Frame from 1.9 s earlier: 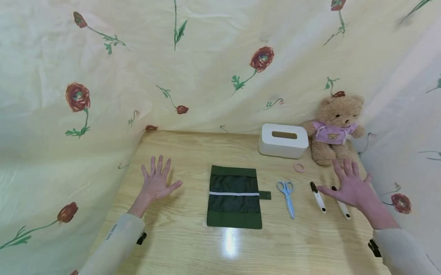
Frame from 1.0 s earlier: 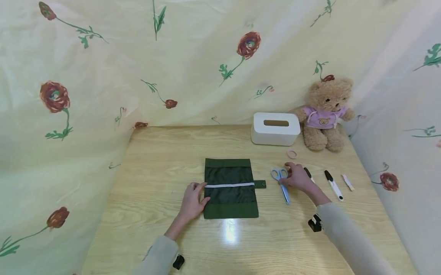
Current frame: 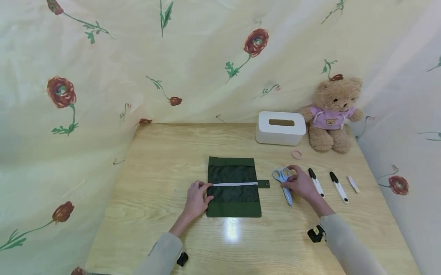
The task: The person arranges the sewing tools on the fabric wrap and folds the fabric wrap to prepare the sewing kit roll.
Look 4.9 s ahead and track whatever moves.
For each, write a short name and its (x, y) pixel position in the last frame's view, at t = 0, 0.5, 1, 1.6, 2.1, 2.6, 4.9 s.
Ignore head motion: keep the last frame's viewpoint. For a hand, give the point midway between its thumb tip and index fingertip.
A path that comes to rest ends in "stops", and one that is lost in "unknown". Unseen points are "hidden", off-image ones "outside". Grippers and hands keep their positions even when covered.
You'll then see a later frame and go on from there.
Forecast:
light blue scissors: (285, 183) (257, 169) (225, 163) (213, 166) (214, 172) (214, 176) (215, 181)
left hand: (220, 190) (219, 189) (219, 189) (219, 189) (218, 188) (219, 200) (227, 186)
right hand: (292, 175) (267, 161) (236, 155) (223, 159) (222, 165) (221, 168) (323, 169)

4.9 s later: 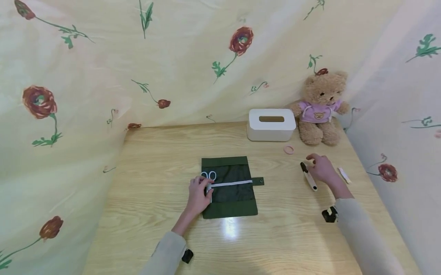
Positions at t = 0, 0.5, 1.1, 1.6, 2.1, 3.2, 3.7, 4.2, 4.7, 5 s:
white thread snips with black cap: (309, 176) (309, 177) (305, 178) (279, 171) (247, 169) (218, 169) (218, 169) (217, 169) (218, 175) (219, 179)
right hand: (313, 163) (314, 170) (309, 170) (285, 162) (254, 160) (226, 160) (225, 161) (225, 162) (225, 166) (225, 169)

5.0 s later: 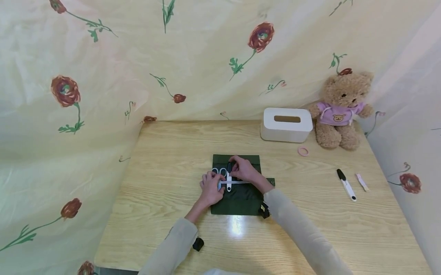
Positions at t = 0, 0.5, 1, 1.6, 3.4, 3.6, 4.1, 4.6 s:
left hand: (232, 185) (232, 185) (232, 185) (232, 185) (237, 182) (238, 182) (241, 184) (242, 185)
right hand: (237, 167) (236, 172) (236, 173) (237, 174) (355, 177) (353, 177) (350, 178) (346, 179)

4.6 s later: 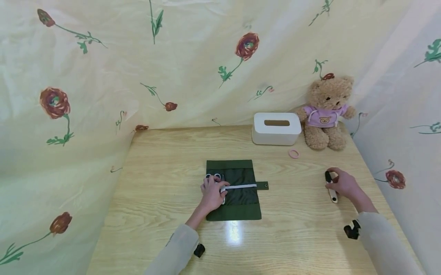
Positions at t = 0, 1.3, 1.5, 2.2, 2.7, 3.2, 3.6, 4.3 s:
white thread snips with black cap: (331, 187) (282, 177) (273, 175) (249, 171) (236, 170) (232, 172) (232, 175) (231, 184)
right hand: (335, 178) (289, 166) (279, 165) (256, 161) (244, 161) (240, 162) (238, 165) (238, 174)

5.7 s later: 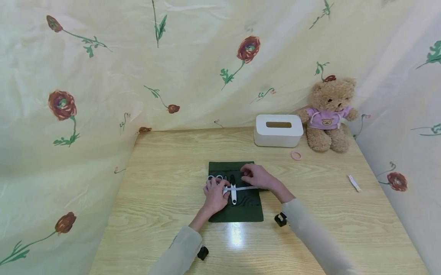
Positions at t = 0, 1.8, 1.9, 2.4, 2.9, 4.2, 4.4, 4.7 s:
small pink and white seam ripper: (354, 183) hidden (350, 179) (344, 180) (321, 175) (247, 177) (243, 178) (241, 180)

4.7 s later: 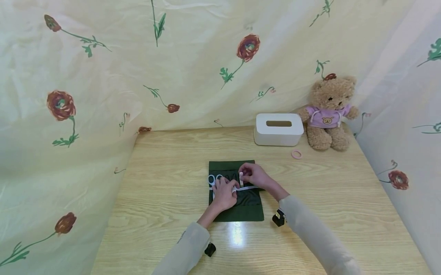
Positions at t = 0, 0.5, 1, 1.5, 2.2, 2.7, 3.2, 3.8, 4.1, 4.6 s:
small pink and white seam ripper: (241, 180) (241, 181) (241, 181) (241, 181) (241, 182) (242, 185) stops
right hand: (247, 176) (246, 177) (246, 178) (246, 175) (247, 176) (249, 179) (248, 181) (248, 182) (248, 183) (250, 185)

